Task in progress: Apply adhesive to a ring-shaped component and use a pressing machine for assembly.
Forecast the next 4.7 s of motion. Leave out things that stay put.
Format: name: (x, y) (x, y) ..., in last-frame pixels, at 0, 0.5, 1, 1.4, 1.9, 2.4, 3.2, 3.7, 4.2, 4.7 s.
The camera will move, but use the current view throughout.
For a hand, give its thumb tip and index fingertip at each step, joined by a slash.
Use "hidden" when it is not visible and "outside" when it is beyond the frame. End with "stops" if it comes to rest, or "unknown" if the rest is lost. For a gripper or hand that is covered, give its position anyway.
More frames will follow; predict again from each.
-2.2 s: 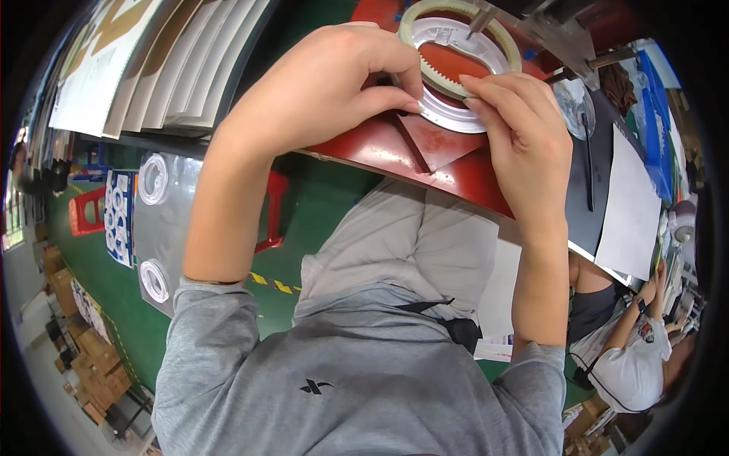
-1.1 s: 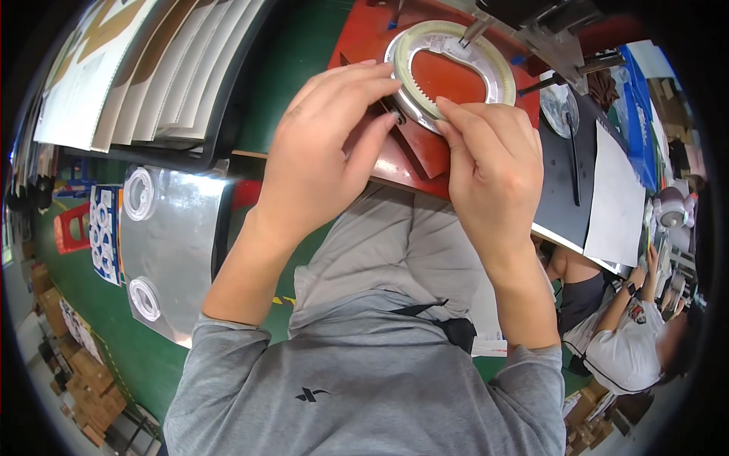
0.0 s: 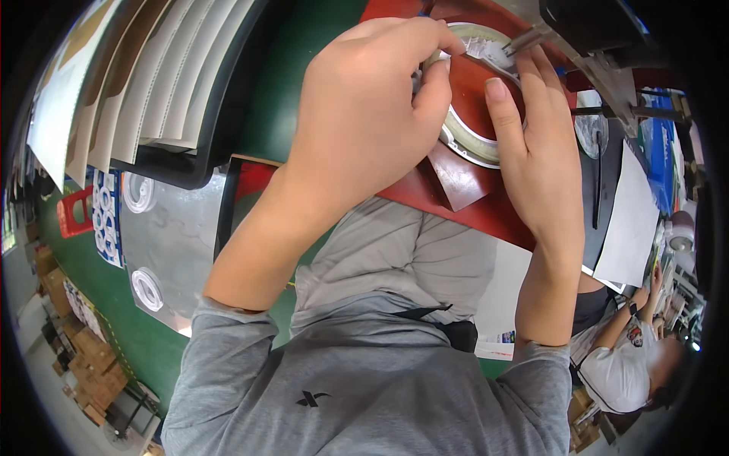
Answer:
translucent yellowish toothed ring: (481, 93) (485, 93) (453, 77) (437, 111) (593, 209) (634, 235) hidden hidden hidden hidden
white plastic ring housing: (478, 98) (486, 96) (460, 81) (454, 120) (591, 207) (634, 235) hidden hidden hidden hidden
white plastic ring housing: (139, 189) (139, 189) (139, 189) (139, 189) (139, 189) (139, 189) (238, 267) (485, 77) (486, 92) (486, 92)
left hand: (436, 64)/(449, 51) (442, 60)/(431, 29) (412, 44)/(391, 24) (386, 104)/(378, 75) (483, 287)/(492, 260) (176, 183)/(169, 176) (193, 254)/(183, 225) (519, 175)/(544, 141) (262, 126)/(284, 58) unknown
right hand: (494, 86)/(519, 53) (617, 193)/(680, 178) unknown

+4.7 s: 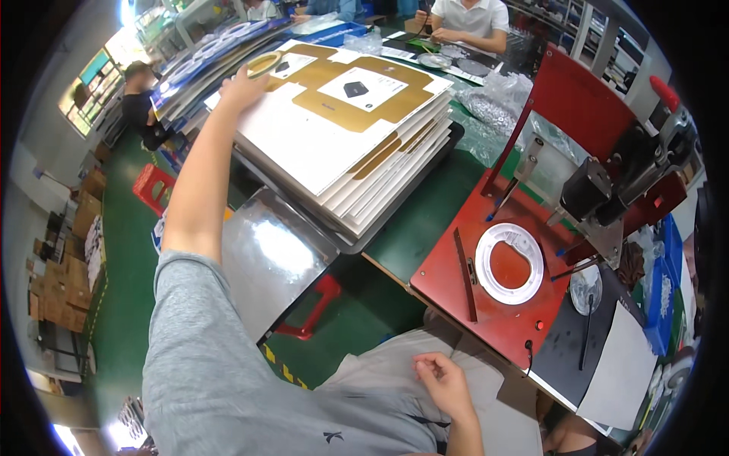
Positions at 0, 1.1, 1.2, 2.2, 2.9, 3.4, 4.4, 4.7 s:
translucent yellowish toothed ring: (262, 64) (384, 259) (392, 279) (481, 374) (474, 355) (468, 332) (510, 363) (500, 372)
black adhesive brush: (585, 333) (585, 333) (585, 333) (585, 333) (587, 321) (596, 294) (568, 356) (525, 346)
left hand: (264, 76)/(240, 67) (339, 200)/(344, 173) (348, 220)/(355, 195) (428, 370)/(449, 350) (431, 345)/(445, 321) (428, 321)/(437, 300) (464, 327)/(496, 314) (458, 326)/(487, 316)
right hand: (417, 365)/(413, 360) (410, 374)/(423, 313) (411, 378)/(425, 313) (485, 391)/(501, 379) (585, 337)/(594, 331) (595, 316)/(596, 316) (573, 381)/(574, 366) (547, 376)/(552, 358)

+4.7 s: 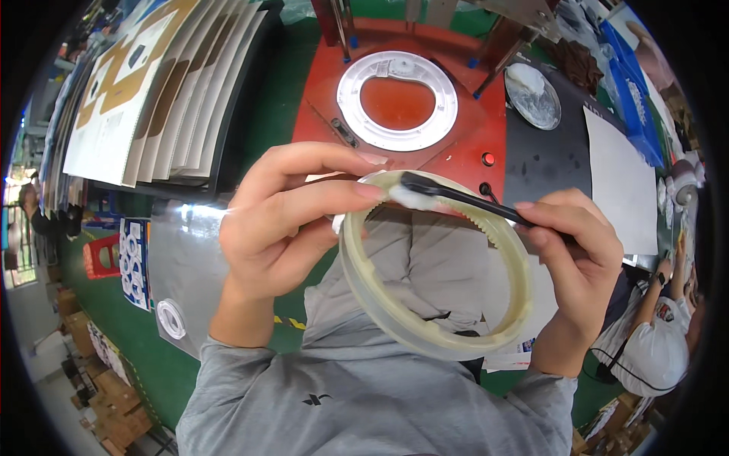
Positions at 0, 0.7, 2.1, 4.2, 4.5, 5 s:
translucent yellowish toothed ring: (435, 264) (415, 302) (412, 94) (422, 88) (413, 75) (413, 75)
black adhesive brush: (473, 202) (497, 324) (543, 165) stops
left hand: (350, 215)/(370, 186) (378, 298)/(406, 279) (368, 94)/(348, 99) (404, 115)/(391, 85) (283, 127)/(283, 98) (246, 173)/(282, 114)
right hand: (531, 232)/(527, 205) (575, 349)/(571, 325) (383, 142)/(398, 117) unknown

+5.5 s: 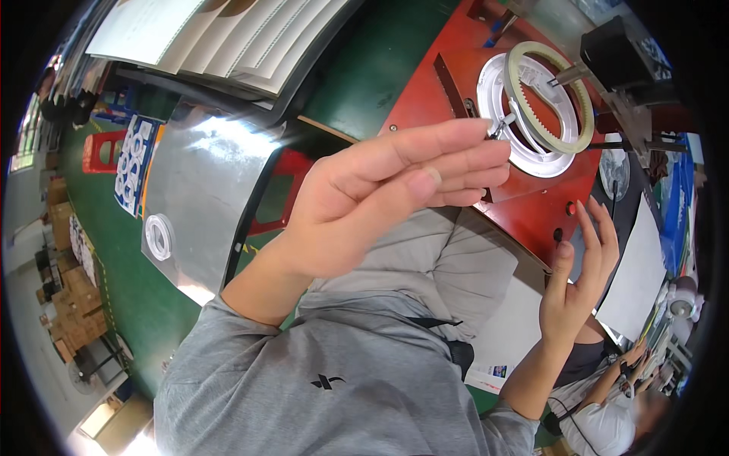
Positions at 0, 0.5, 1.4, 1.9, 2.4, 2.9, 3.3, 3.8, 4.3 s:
left hand: (426, 174)/(469, 113) (447, 198)/(486, 146) (437, 190)/(480, 160) (418, 165)/(482, 140) (393, 149)/(469, 141) (392, 156)/(461, 135) (358, 199)/(485, 154) (282, 234)/(492, 164) (262, 261)/(501, 169)
right hand: (565, 239)/(580, 208) (563, 244)/(575, 212) (561, 246)/(570, 213) (596, 285)/(582, 213) (614, 268)/(554, 183) (614, 266)/(551, 179) (514, 275)/(558, 208) (496, 251)/(562, 197) (489, 254)/(573, 197)

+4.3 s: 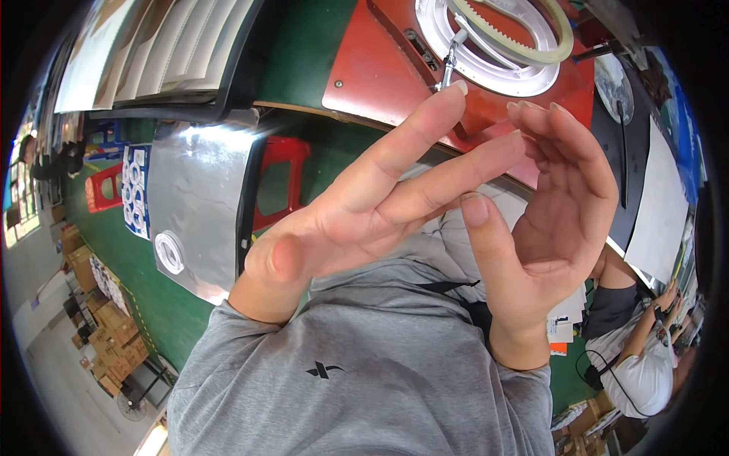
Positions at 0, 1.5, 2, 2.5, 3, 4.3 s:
translucent yellowish toothed ring: (509, 14) (507, 12) (498, 13) (501, 12) (500, 15) (497, 31)
left hand: (192, 253)/(452, 91) (479, 71)/(494, 53) (435, 56)/(445, 45) (434, 55)/(438, 45) (418, 85)/(444, 62) (439, 12)/outside
right hand: (469, 198)/(561, 109) (536, 73)/(533, 47) (511, 77)/(503, 53) (510, 70)/(514, 52) (509, 75)/(510, 52) (476, 90)/(476, 59)

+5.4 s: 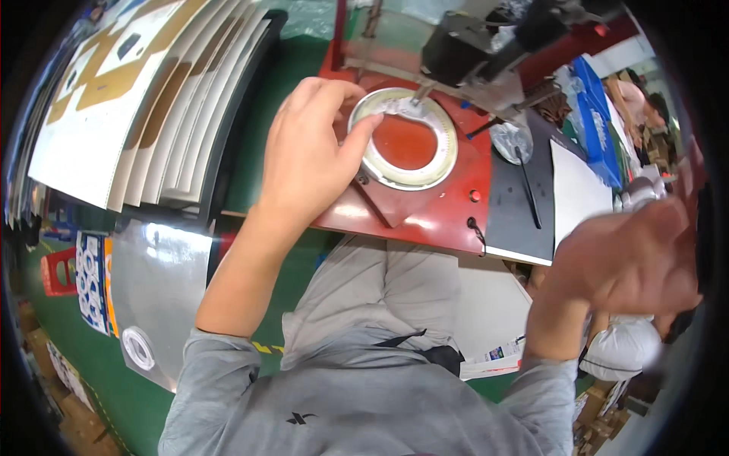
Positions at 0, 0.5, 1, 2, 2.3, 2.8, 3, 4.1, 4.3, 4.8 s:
white plastic ring housing: (403, 139) (381, 139) (414, 216) hidden hidden hidden hidden hidden hidden hidden
translucent yellowish toothed ring: (403, 138) (380, 137) (414, 217) hidden hidden hidden hidden hidden hidden hidden
white plastic ring housing: (138, 348) (138, 348) (138, 348) (138, 348) (133, 361) (132, 325) (186, 305) (398, 129) stops
silver reflective sheet with white back: (162, 296) (162, 296) (162, 296) (162, 296) (162, 296) (162, 296) (162, 296) (156, 298) (155, 308) outside
left hand: (363, 119)/(351, 98) (355, 127)/(333, 117) (366, 230)/(377, 212) (160, 310)/(143, 313) (145, 342)/(130, 349) (133, 318)/(123, 315) (182, 304)/(172, 282) (201, 311)/(174, 285) (192, 326)/(175, 297) outside/(138, 454)

